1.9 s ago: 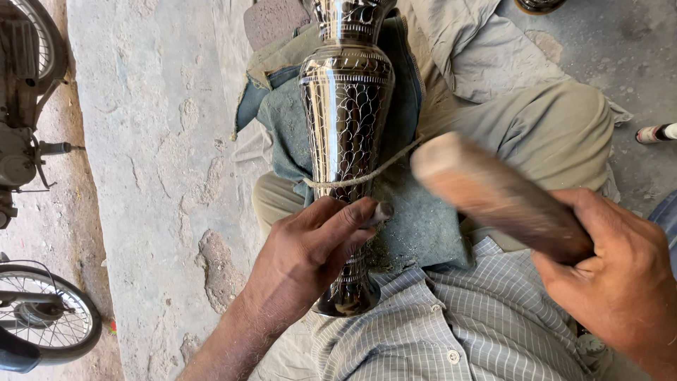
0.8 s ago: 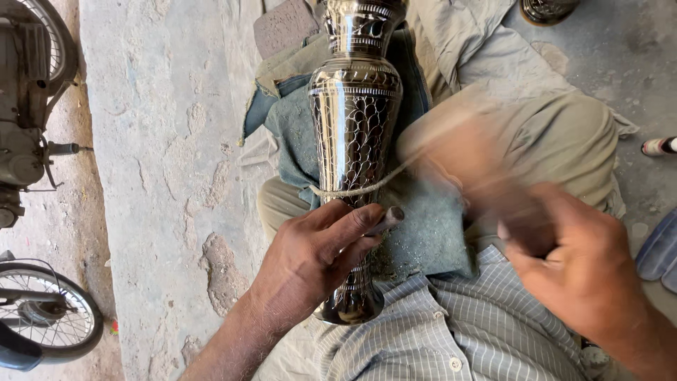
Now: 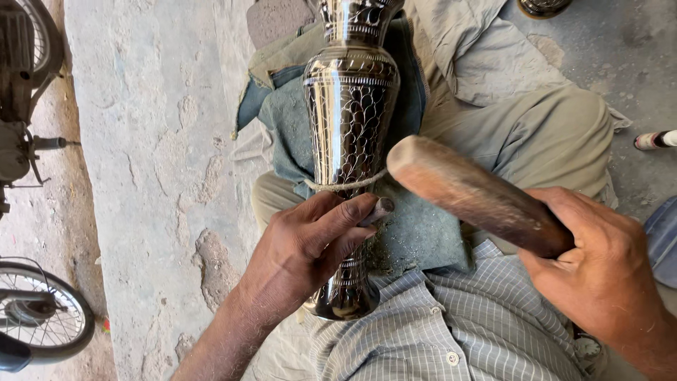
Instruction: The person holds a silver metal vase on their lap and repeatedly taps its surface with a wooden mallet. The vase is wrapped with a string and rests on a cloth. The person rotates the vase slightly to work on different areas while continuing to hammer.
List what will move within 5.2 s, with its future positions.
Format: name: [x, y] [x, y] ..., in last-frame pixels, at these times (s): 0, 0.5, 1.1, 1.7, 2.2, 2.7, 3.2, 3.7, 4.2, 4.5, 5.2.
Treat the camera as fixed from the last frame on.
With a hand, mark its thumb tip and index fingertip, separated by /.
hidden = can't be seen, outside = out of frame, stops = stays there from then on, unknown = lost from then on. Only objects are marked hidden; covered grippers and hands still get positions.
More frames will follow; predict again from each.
wooden mallet: [481, 197] [535, 156] [509, 149] [594, 125] [513, 153] [442, 192] [480, 143] [426, 192] [527, 122] [485, 159] [462, 164]
small metal chisel: [378, 211] [373, 214] [365, 209] [359, 214] [369, 207] [361, 215] [366, 204] [352, 214] [351, 207] stops
engraved silver vase: [349, 150] [347, 150] [343, 148] [340, 146] [347, 147] [345, 145] [344, 143] [339, 142] [335, 144] [337, 148] [341, 146]
left hand: [366, 236]/[378, 196] [366, 241]/[371, 203] [352, 235]/[364, 194] [349, 239]/[359, 202] [361, 236]/[367, 195] [359, 231]/[368, 192] [356, 233]/[367, 189] [345, 233]/[356, 193] [342, 235]/[350, 197] stops
right hand: [524, 244]/[528, 205] [520, 234]/[521, 193] [510, 224]/[512, 189] [522, 228]/[531, 182] [521, 226]/[526, 184] [510, 225]/[512, 180] [496, 219]/[500, 170] [485, 223]/[489, 184] [487, 214]/[501, 184] [512, 224]/[511, 194] [523, 214]/[513, 174]

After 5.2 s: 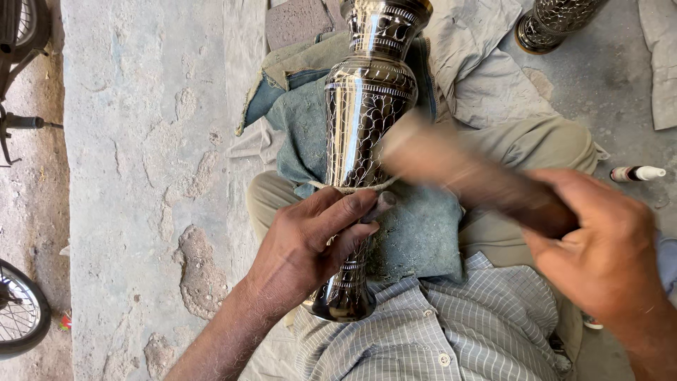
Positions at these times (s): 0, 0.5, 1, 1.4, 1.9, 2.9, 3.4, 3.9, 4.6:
wooden mallet: [478, 178] [503, 167] [490, 174] [472, 197] [540, 155] [524, 188] [468, 231] [468, 287] [478, 216]
small metal chisel: [380, 205] [376, 207] [372, 210] [373, 212] [366, 219] [344, 219] [277, 283] [274, 246] [334, 176]
engraved silver vase: [364, 152] [362, 151] [358, 155] [356, 154] [353, 160] [339, 154] [339, 170] [357, 163] [354, 140]
left hand: [373, 234]/[378, 199] [365, 235]/[373, 194] [364, 237]/[371, 198] [358, 237]/[365, 202] [356, 243]/[368, 207] [332, 242]/[354, 202] [296, 282]/[284, 262] [289, 249]/[277, 236] [336, 207]/[334, 169]
right hand: [528, 227]/[523, 191] [521, 228]/[529, 187] [532, 232]/[529, 194] [527, 241]/[523, 200] [510, 239]/[524, 202] [499, 249]/[521, 203] [467, 277]/[483, 257] [350, 328]/[324, 308] [467, 239]/[478, 184]

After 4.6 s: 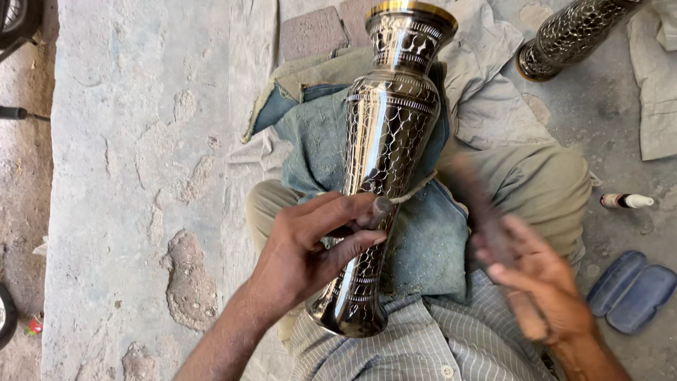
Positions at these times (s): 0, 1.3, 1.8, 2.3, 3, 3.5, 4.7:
wooden mallet: [497, 249] [536, 205] [633, 154] [590, 164] [636, 155] [511, 235] [494, 249]
small metal chisel: [374, 212] [391, 222] [392, 217] [397, 212] [387, 212] [367, 224] [381, 275]
engraved silver vase: [381, 167] [381, 167] [383, 167] [383, 163] [377, 164] [371, 163] [380, 184]
left hand: [376, 245]/[374, 204] [383, 246]/[397, 206] [385, 242]/[394, 203] [383, 239]/[399, 200] [376, 241]/[392, 201] [363, 244]/[382, 204] [373, 304]/[380, 264]
right hand: [489, 273]/[498, 216] [546, 265]/[558, 227] [548, 262]/[565, 238] [549, 256]/[565, 225] [554, 258]/[562, 242] [543, 281]/[557, 248] [547, 298]/[555, 252]

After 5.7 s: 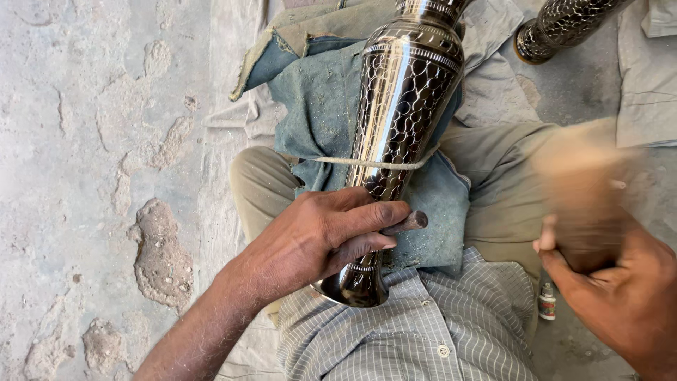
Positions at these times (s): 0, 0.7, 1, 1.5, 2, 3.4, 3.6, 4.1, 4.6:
wooden mallet: [584, 201] [614, 229] [505, 226] [484, 261] [484, 261] [573, 187] [626, 160] [547, 177] [588, 128]
small metal chisel: [407, 222] [393, 227] [391, 235] [304, 224] [325, 211] [466, 182] [464, 182] [459, 181] [459, 175]
engraved silver vase: [397, 132] [378, 126] [374, 124] [392, 133] [401, 134] [430, 136] [430, 135] [425, 131] [421, 131]
left hand: [392, 250]/[413, 212] [374, 247]/[401, 215] [368, 248]/[397, 220] [326, 235]/[309, 204] [342, 223]/[330, 197] [462, 208]/[467, 164] [459, 207]/[463, 169] [455, 205]/[458, 175] [451, 203]/[457, 169]
right hand: [545, 251]/[553, 218] [544, 252]/[551, 233] [528, 252]/[538, 225] [386, 322]/[381, 289] [442, 295]/[437, 266] [613, 236]/[618, 190] [612, 222]/[632, 189] [598, 230]/[593, 184] [591, 207]/[602, 170]

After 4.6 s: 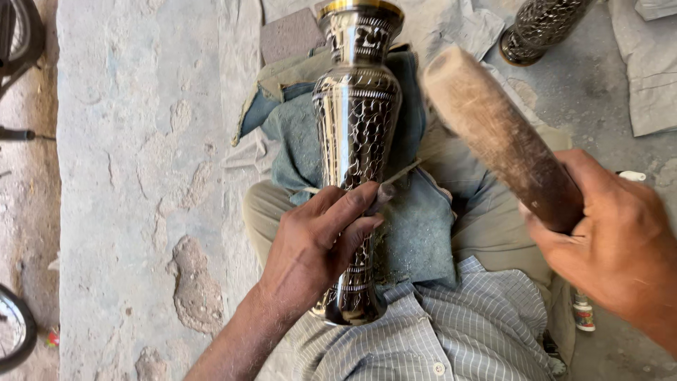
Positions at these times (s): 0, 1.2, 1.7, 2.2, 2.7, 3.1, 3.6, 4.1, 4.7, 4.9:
wooden mallet: [502, 140] [387, 134] [374, 162] [460, 148] [495, 118] [404, 120] [345, 158] [475, 188] [490, 182] [542, 207]
small metal chisel: [380, 199] [347, 194] [330, 197] [322, 197] [326, 196] [321, 193] [312, 193] [303, 198] stops
engraved silver vase: [354, 161] [332, 158] [323, 162] [318, 158] [320, 155] [313, 154] [306, 153] [296, 153] stops
left hand: [376, 225]/[376, 194] [347, 224]/[347, 185] [332, 225]/[331, 183] [323, 226]/[322, 185] [322, 223]/[324, 183] [316, 223]/[322, 185] [306, 221]/[314, 186] [292, 222]/[308, 183] [287, 221]/[306, 184] [285, 221]/[304, 186]
right hand: [534, 213]/[536, 175] [457, 200]/[452, 151] [463, 218]/[448, 171] [488, 199]/[508, 158] [483, 201]/[490, 168] [427, 198]/[436, 161] [433, 218]/[424, 179] [505, 234]/[513, 206] [496, 236]/[503, 229] [497, 232]/[506, 216]

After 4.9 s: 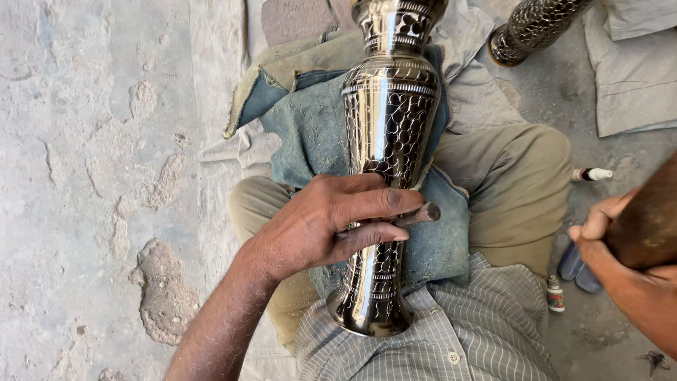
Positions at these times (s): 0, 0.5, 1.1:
wooden mallet: [647, 220] [639, 237] [657, 210]
small metal chisel: [418, 215] [413, 213] [402, 207]
left hand: [403, 240]/[423, 201] [398, 238]/[418, 199] [393, 239]/[409, 190]
right hand: [574, 241]/[586, 225] [583, 232]/[593, 233] [596, 208]/[627, 200]

